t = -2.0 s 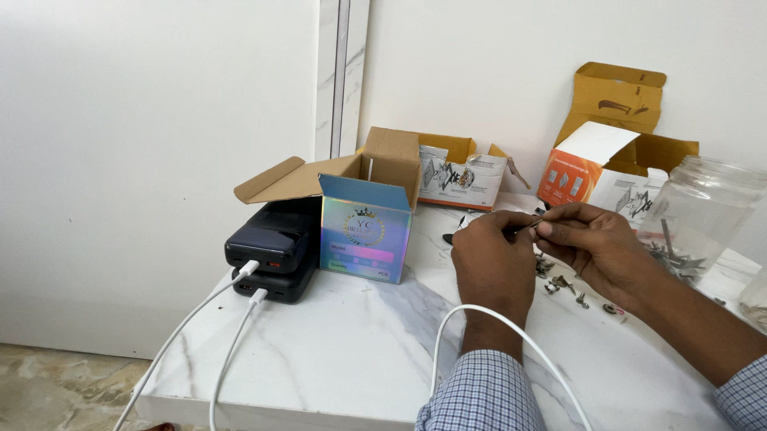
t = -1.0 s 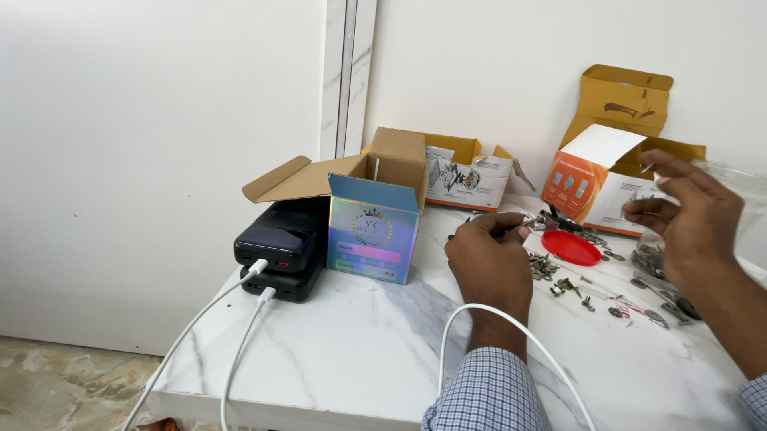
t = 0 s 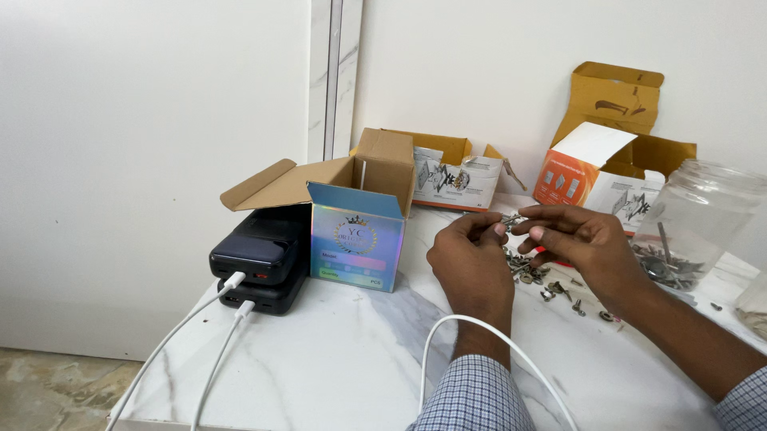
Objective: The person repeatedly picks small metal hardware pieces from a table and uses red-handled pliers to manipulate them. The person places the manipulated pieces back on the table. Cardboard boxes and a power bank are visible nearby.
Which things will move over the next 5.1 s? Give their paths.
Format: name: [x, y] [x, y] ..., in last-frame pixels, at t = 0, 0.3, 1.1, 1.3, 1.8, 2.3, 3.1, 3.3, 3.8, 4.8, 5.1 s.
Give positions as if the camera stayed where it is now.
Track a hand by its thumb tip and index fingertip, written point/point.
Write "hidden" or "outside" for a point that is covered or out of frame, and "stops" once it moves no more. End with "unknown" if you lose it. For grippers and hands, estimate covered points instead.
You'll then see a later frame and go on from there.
bunch of small metal screws and nails: [509, 223] [512, 222] [523, 216] [515, 221] [516, 226] [529, 222] [515, 215] [516, 215] [515, 219] [527, 225] [526, 223]
silver wide-head screw: hidden hidden hidden hidden hidden [535, 223] [526, 224] [526, 228] [525, 233] [743, 136] hidden
left hand: [498, 226]/[497, 219] [499, 225]/[499, 220] [511, 224]/[512, 218] [517, 224]/[519, 219] [525, 227]/[523, 227] [529, 227]/[524, 231] [507, 218]/[501, 217] [510, 222]/[503, 218] [510, 225]/[504, 223] [517, 228]/[516, 229] [517, 226]/[516, 228]
right hand: [539, 231]/[525, 216] [534, 235]/[517, 223] [542, 231]/[528, 219] [544, 232]/[529, 221] [544, 229]/[532, 223] [551, 223]/[539, 218] [543, 231]/[530, 225] [540, 233]/[527, 227] [545, 233]/[530, 231] [754, 145]/[736, 130] [739, 140]/[721, 123]

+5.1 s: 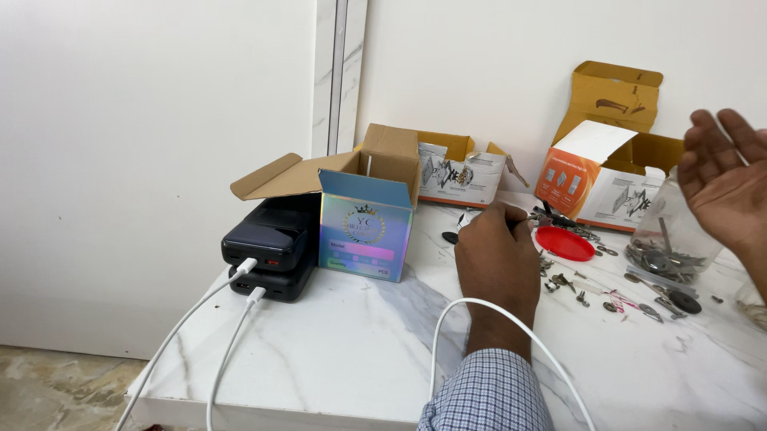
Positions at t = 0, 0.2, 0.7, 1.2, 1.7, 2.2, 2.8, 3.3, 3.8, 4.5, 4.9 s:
left hand: [523, 221]/[522, 223] [524, 215]/[521, 217] [516, 214]/[510, 212] [512, 219]/[509, 205] [529, 242]/[498, 195] [521, 223]/[502, 194] [520, 218]/[504, 194] [513, 216]/[504, 194] [502, 220]/[499, 204] [517, 230]/[514, 223] [514, 228]/[515, 222]
right hand: [742, 141]/[724, 124] [624, 176]/[602, 169] [533, 228]/[519, 223] [541, 225]/[528, 218] [541, 225]/[529, 214] [549, 215]/[533, 214] [548, 216]/[534, 214] [545, 218]/[532, 217] [553, 220]/[547, 215] [536, 232]/[521, 219] [546, 220]/[536, 219]

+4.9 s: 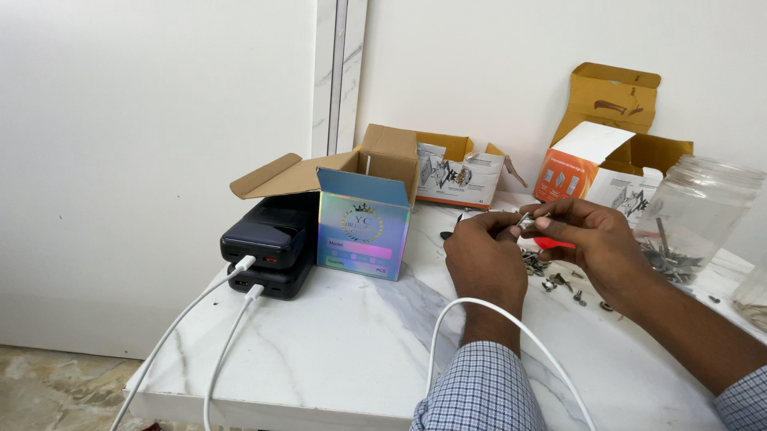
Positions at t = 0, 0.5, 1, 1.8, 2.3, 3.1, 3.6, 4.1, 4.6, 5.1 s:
left hand: [513, 228]/[514, 222] [518, 229]/[518, 218] [534, 233]/[534, 236] [529, 234]/[530, 234] [528, 240]/[530, 236] [526, 236]/[529, 233] [521, 243]/[515, 222] [530, 245]/[506, 222] [532, 250]/[510, 227] [527, 252]/[518, 219]
right hand: [546, 221]/[536, 219] [542, 227]/[538, 216] [555, 228]/[549, 218] [551, 225]/[541, 222] [549, 226]/[540, 223] [546, 230]/[533, 227] [542, 239]/[537, 236] [544, 235]/[532, 237] [543, 237]/[527, 237] [540, 244]/[531, 246]

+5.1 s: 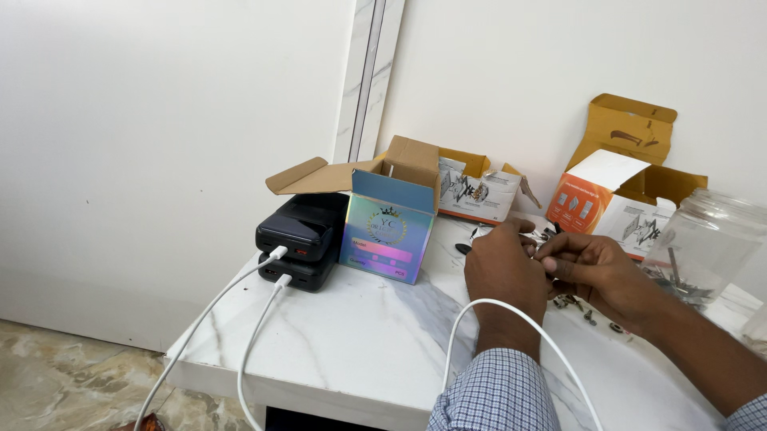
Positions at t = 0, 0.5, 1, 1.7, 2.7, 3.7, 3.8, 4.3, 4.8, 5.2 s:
left hand: [538, 264]/[530, 233] [526, 245]/[523, 236] [517, 245]/[521, 241] [552, 250]/[527, 226] [550, 258]/[527, 229] [543, 262]/[533, 245] [546, 261]/[534, 243] [551, 263]/[520, 226] [533, 269]/[534, 267] [530, 271]/[531, 267]
right hand: [550, 259]/[540, 260] [549, 263]/[535, 267] [552, 257]/[535, 264] [564, 243]/[534, 244] [561, 242]/[533, 248] [555, 249]/[529, 253] [557, 248]/[533, 251] [561, 239]/[536, 243] [642, 197]/[606, 188] outside/[754, 164]

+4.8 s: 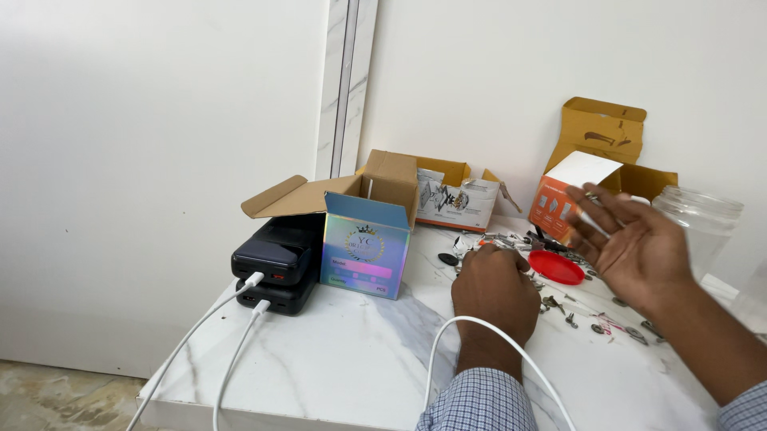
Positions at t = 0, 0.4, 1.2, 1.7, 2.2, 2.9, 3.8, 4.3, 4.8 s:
left hand: [519, 275]/[520, 273] [516, 277]/[517, 273] [514, 278]/[494, 247] [507, 285]/[469, 257] [520, 282]/[462, 242] [527, 281]/[494, 241] [524, 266]/[521, 261] [516, 270]/[512, 263] [519, 268]/[514, 270]
right hand: [620, 198]/[587, 190] [761, 165]/[727, 159] [540, 260]/[530, 239] [524, 294]/[503, 272] [528, 288]/[515, 273] [529, 267]/[525, 258] [534, 271]/[528, 257] [534, 264]/[526, 254] [534, 265]/[524, 262]

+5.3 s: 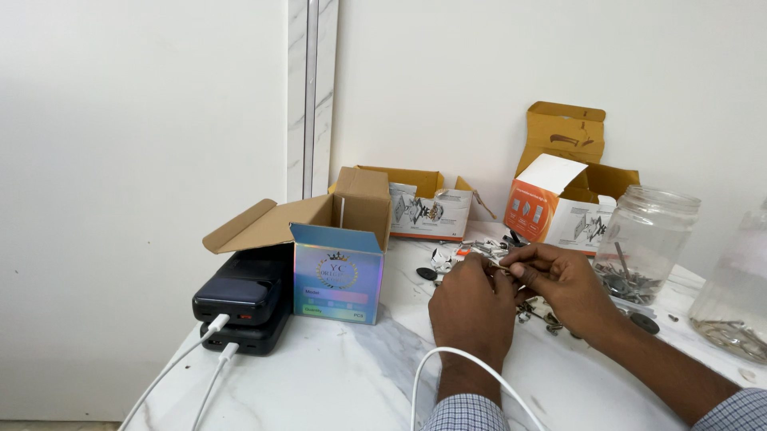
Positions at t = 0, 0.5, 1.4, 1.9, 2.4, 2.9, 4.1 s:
long brass-colored screw: [501, 267] [504, 263] [514, 251] [512, 258] [508, 259] [507, 259] [538, 244]
left hand: [502, 272]/[489, 278] [494, 256]/[483, 261] [505, 255]/[499, 272] [501, 268]/[497, 262] [501, 278]/[493, 274] [496, 277]/[490, 259] [460, 262]/[459, 247]
right hand: [516, 267]/[503, 264] [515, 267]/[496, 264] [534, 250]/[523, 253] [531, 257]/[514, 252] [529, 261]/[518, 256] [525, 263]/[515, 257] [551, 244]/[549, 238]

